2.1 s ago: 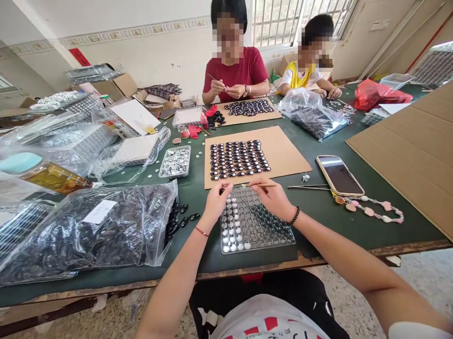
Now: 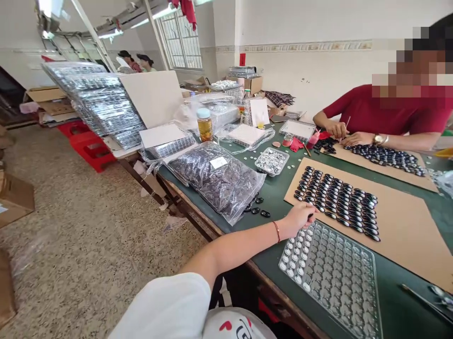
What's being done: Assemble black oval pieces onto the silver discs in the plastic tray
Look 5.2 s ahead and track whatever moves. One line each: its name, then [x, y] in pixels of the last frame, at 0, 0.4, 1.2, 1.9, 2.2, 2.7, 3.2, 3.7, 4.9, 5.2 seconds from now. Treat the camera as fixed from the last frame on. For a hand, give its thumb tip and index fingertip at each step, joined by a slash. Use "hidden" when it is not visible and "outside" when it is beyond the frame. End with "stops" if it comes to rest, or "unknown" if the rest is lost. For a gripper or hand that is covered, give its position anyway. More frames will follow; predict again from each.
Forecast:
thin wooden stick tool: hidden hidden [234, 103] [216, 98] [220, 99] [217, 102] [227, 104] [305, 141] [414, 263] [427, 272]
black oval piece: [310, 218] [311, 206] hidden hidden hidden hidden hidden hidden hidden [337, 241]
left hand: [315, 213]/[318, 213] [323, 212]/[324, 215] [257, 188]/[259, 188] [248, 200]/[255, 203] [249, 204]/[256, 204] [254, 194]/[257, 199] [248, 191]/[253, 191] [245, 169]/[251, 169] [362, 262]/[353, 253] [361, 258]/[354, 252]

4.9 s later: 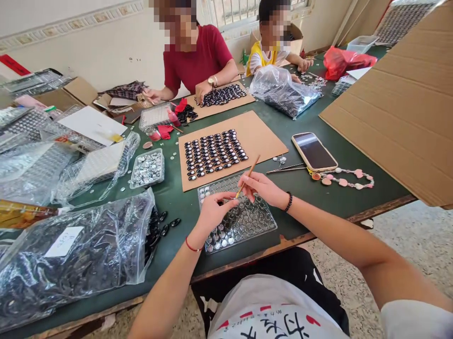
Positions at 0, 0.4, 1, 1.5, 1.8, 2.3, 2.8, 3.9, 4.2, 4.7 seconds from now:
thin wooden stick tool: [248, 176] [252, 177] [251, 195] [262, 179] [258, 181] [261, 173] [244, 165] [241, 187] [241, 191] [230, 176]
black oval piece: hidden [222, 200] [221, 199] [211, 195] [220, 197] [171, 195] [199, 189] [221, 192] stops
left hand: [238, 200]/[236, 195] [236, 198]/[235, 195] [230, 195]/[231, 199] [224, 188]/[228, 190] [233, 195]/[234, 189] [166, 181]/[165, 180] [208, 187]/[205, 181] [231, 195]/[230, 188] stops
right hand: [244, 176]/[242, 183] [246, 178]/[243, 186] [239, 197]/[236, 199] [245, 183]/[244, 186] [244, 187]/[241, 188] [252, 173]/[248, 175] [235, 163]/[235, 167] [230, 190]/[230, 193] [229, 194]/[230, 197] [229, 180]/[232, 188]

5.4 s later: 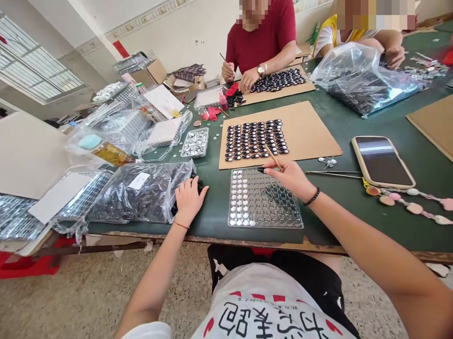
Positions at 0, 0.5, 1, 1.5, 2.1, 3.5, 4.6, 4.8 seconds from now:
thin wooden stick tool: [273, 157] [296, 134] [290, 139] [268, 158] [261, 189] [281, 165] [280, 162] [279, 159]
black oval piece: [261, 169] [293, 141] [291, 148] stops
black oval piece: hidden hidden hidden hidden [241, 175] [250, 174] stops
handful of black oval pieces: [197, 186] [178, 196] [204, 164] [237, 177] [238, 183] [244, 177] stops
left hand: [207, 188]/[200, 178] [202, 183]/[200, 178] [206, 154]/[209, 153] [240, 159]/[243, 165] [246, 164]/[248, 164] [262, 179]/[260, 172] [263, 181]/[262, 177] [264, 180]/[264, 176]
right hand: [265, 169]/[265, 168] [299, 142]/[296, 142] [297, 144]/[296, 148] [266, 164]/[261, 178] [251, 196]/[252, 199] [273, 166]/[268, 169] [270, 164]/[268, 172] [273, 159]/[274, 169]

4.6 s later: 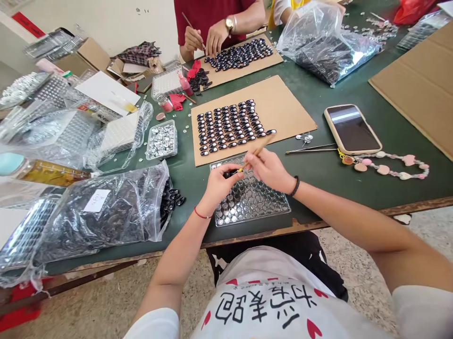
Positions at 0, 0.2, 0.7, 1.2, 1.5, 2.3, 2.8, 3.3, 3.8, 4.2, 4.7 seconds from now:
thin wooden stick tool: [258, 151] [256, 146] [248, 145] [269, 111] [271, 114] [234, 158] [246, 154] [259, 152] [261, 150] [261, 153] [260, 156]
black oval piece: [231, 173] [230, 173] [239, 163] [269, 132] stops
black oval piece: hidden hidden hidden hidden hidden [203, 162] [209, 165] [222, 168] [190, 166] [207, 173] [225, 173]
handful of black oval pieces: [226, 176] [227, 175] [229, 182] [228, 185] [226, 180] [206, 175] [210, 176] [219, 171] [194, 176] [211, 181] [217, 178]
left hand: [244, 174]/[243, 168] [245, 173]/[244, 168] [242, 171]/[241, 159] [237, 173]/[240, 162] [229, 162]/[233, 160] [199, 153]/[205, 151] [212, 155]/[218, 154] [236, 166]/[236, 160] [188, 152]/[194, 156] [209, 160]/[215, 157] [236, 171]/[239, 168]
right hand: [248, 154]/[247, 163] [250, 147]/[254, 159] [246, 160]/[244, 153] [275, 121]/[271, 121] [274, 123]/[271, 124] [226, 165]/[227, 169] [242, 155]/[239, 156] [246, 155]/[243, 157] [256, 148]/[251, 149] [252, 155]/[250, 154] [254, 155]/[249, 157]

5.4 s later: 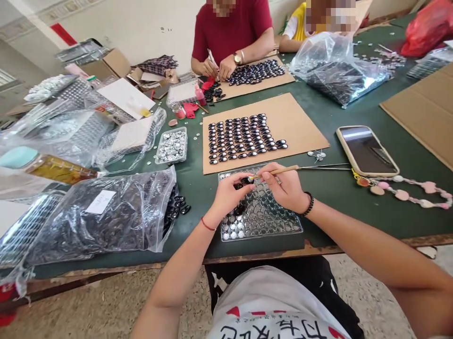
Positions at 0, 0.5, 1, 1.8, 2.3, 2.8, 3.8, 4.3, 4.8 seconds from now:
thin wooden stick tool: [277, 171] [275, 178] [272, 185] [275, 140] [259, 136] [195, 120] hidden hidden [73, 155]
labelled clear bag of black oval pieces: [105, 215] [105, 215] [105, 215] [105, 215] [105, 215] [89, 233] outside outside [51, 237]
black oval piece: [245, 181] [245, 180] [242, 183] [263, 156] [275, 145] [285, 137] stops
handful of black oval pieces: [238, 186] [238, 185] [236, 187] [239, 186] hidden hidden hidden hidden outside
left hand: [255, 186]/[254, 177] [254, 185]/[253, 177] [253, 185]/[252, 179] [255, 184]/[250, 176] [175, 235]/[165, 227] [136, 256]/[144, 248] unknown
right hand: [265, 175]/[258, 178] [262, 180]/[257, 184] [259, 183]/[255, 187] [265, 156]/[262, 155] [260, 147]/[257, 145] [166, 179]/[165, 181] outside outside [83, 161]/[90, 158]

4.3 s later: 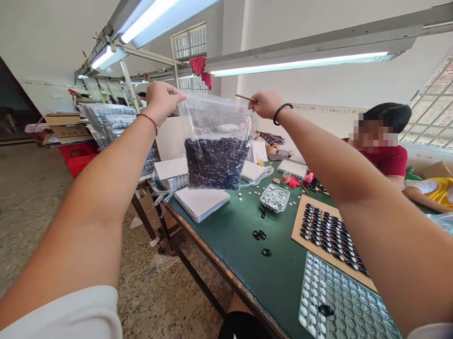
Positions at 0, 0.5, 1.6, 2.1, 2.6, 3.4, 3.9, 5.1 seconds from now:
thin wooden stick tool: [246, 98] [262, 171] hidden outside [385, 287] [371, 283] [385, 282] [389, 288]
labelled clear bag of black oval pieces: [216, 149] [225, 195] [243, 209] stops
handful of black oval pieces: hidden [215, 222] hidden hidden [328, 257] [335, 261] [337, 250] [332, 257]
left hand: [186, 93]/[174, 95] [232, 219]/[231, 219] [361, 257]/[358, 269] unknown
right hand: [252, 107]/[249, 111] [264, 176]/[263, 176] unknown

